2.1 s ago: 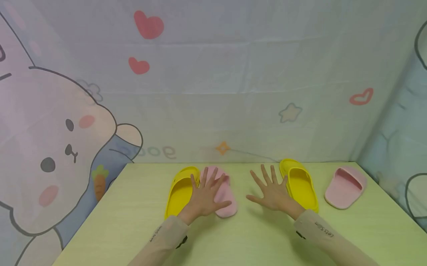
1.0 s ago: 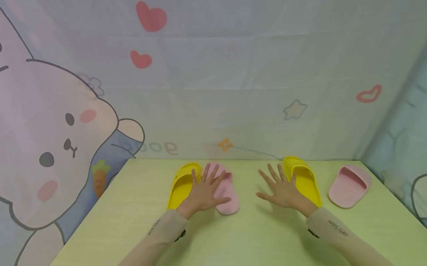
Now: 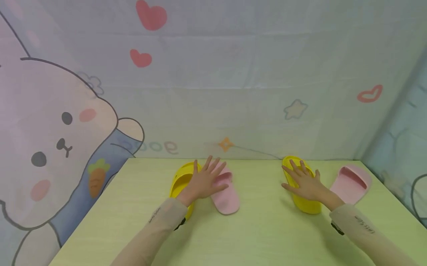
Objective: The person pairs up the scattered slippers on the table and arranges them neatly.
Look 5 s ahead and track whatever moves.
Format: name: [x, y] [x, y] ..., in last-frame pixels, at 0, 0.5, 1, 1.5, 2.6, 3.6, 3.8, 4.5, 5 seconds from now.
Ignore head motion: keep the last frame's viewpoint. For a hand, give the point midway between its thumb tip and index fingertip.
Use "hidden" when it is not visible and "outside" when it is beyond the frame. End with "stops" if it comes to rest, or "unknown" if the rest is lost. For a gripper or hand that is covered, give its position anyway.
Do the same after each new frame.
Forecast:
pink slipper: [224, 191] [224, 191] [224, 191] [224, 191] [223, 190] [223, 194] [225, 194] [236, 196] [241, 202]
pink slipper: [350, 185] [350, 185] [350, 185] [350, 185] [348, 188] [353, 199] [353, 200] [352, 202] [345, 202]
left hand: [224, 171] [226, 166] [227, 167] [226, 168] [224, 174] [228, 180] [230, 180] [240, 183] [244, 188]
right hand: [277, 172] [295, 165] [314, 162] [329, 164] [336, 169] [345, 178] [344, 178] [341, 177] [331, 176]

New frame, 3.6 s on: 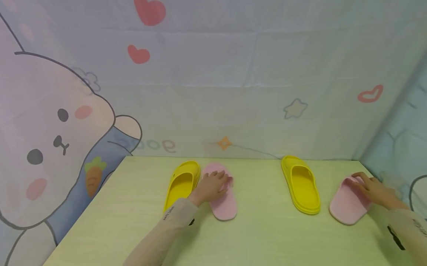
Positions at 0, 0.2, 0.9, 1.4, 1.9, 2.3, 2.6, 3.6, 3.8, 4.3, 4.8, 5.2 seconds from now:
pink slipper: [222, 194] [223, 194] [234, 196] [239, 201] [239, 206] [238, 207] stops
pink slipper: [352, 200] [352, 201] [350, 203] [344, 203] [328, 203] [312, 206] [296, 206] [274, 209] stops
left hand: [227, 180] [228, 179] [239, 182] [243, 187] [242, 191] [241, 191] [239, 193] [240, 196] [241, 196] [241, 203] [240, 228] [240, 229]
right hand: [343, 178] [343, 178] [340, 177] [330, 176] [314, 176] [297, 179] [281, 180] [257, 183] [256, 183] [265, 194] [269, 223] [270, 226]

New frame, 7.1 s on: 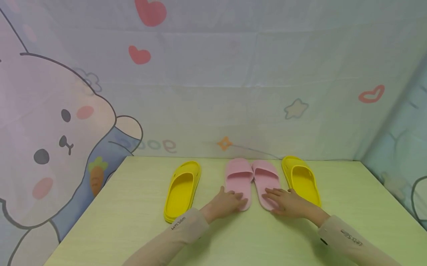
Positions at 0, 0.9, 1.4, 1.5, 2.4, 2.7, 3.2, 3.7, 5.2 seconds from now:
yellow slipper: [183, 191] [183, 191] [183, 191] [183, 191] [182, 192] [182, 192] [181, 199] [181, 203] [182, 204]
yellow slipper: [302, 185] [302, 185] [302, 185] [302, 185] [302, 186] [304, 191] [310, 202] [312, 207] [313, 208]
left hand: [240, 199] [227, 192] [210, 178] [208, 176] [197, 175] [196, 177] [196, 183] [196, 183] [196, 180]

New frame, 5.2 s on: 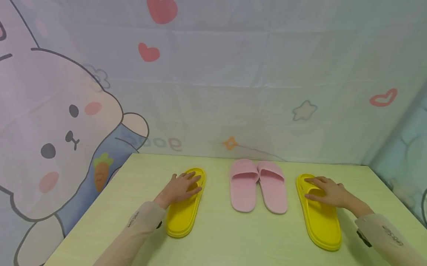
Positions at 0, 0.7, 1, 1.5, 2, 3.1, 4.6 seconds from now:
yellow slipper: [186, 202] [184, 211] [184, 214] [182, 216] [181, 219] [173, 217] [173, 215]
yellow slipper: [320, 211] [319, 218] [320, 221] [315, 222] [299, 218] [240, 213] [211, 219]
left hand: [201, 179] [200, 186] [200, 188] [199, 191] [198, 193] [190, 191] [189, 189]
right hand: [299, 185] [301, 187] [301, 189] [298, 190] [285, 186] [230, 183] [201, 189]

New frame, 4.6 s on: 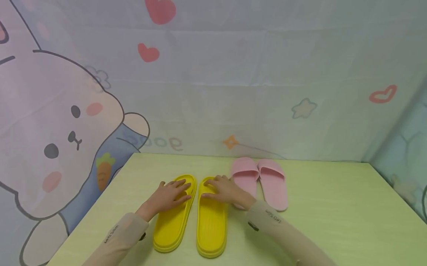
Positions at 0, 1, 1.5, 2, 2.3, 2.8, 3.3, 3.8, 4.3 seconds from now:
yellow slipper: [175, 214] [176, 213] [176, 212] [176, 212] [178, 210] [183, 203] [185, 195] [187, 187] [189, 182]
yellow slipper: [212, 216] [212, 217] [212, 217] [212, 216] [213, 215] [215, 206] [216, 196] [216, 188] [216, 182]
left hand: [190, 187] [176, 221] [176, 232] [178, 232] [180, 229] [185, 221] [188, 212] [191, 203] [192, 196]
right hand: [202, 187] [210, 218] [208, 233] [205, 242] [205, 242] [207, 228] [213, 214] [213, 204] [213, 199]

